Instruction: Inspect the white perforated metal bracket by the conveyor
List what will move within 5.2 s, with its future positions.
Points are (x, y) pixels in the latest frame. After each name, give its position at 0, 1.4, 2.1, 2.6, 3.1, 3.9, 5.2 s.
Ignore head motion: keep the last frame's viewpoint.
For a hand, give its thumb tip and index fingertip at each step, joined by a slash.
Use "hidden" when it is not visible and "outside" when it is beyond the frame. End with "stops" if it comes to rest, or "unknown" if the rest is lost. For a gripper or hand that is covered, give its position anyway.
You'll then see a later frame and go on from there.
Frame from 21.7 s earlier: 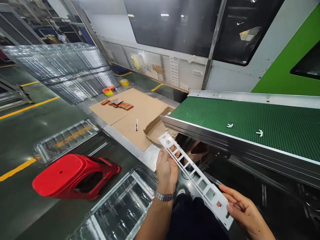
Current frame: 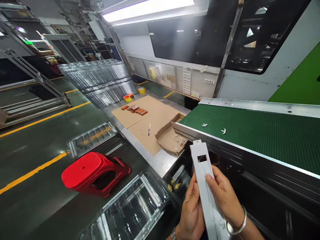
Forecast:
white metal bracket: (209, 193) (208, 193) (206, 194) (205, 191) (209, 189) (216, 186) (207, 195)
left hand: (197, 183)/(197, 172) (197, 185)/(199, 174) (204, 187)/(205, 177) (206, 187)/(210, 183) unknown
right hand: (206, 174)/(201, 167) (211, 183)/(205, 167) (209, 185)/(208, 166) (208, 200)/(198, 186) (220, 191)/(214, 185) (226, 144)/(218, 134) (209, 169)/(199, 164)

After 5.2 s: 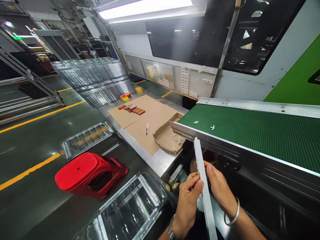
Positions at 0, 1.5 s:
left hand: (203, 181)/(205, 172) (198, 177)/(200, 178)
right hand: (207, 166)/(198, 161) (205, 220)/(206, 188)

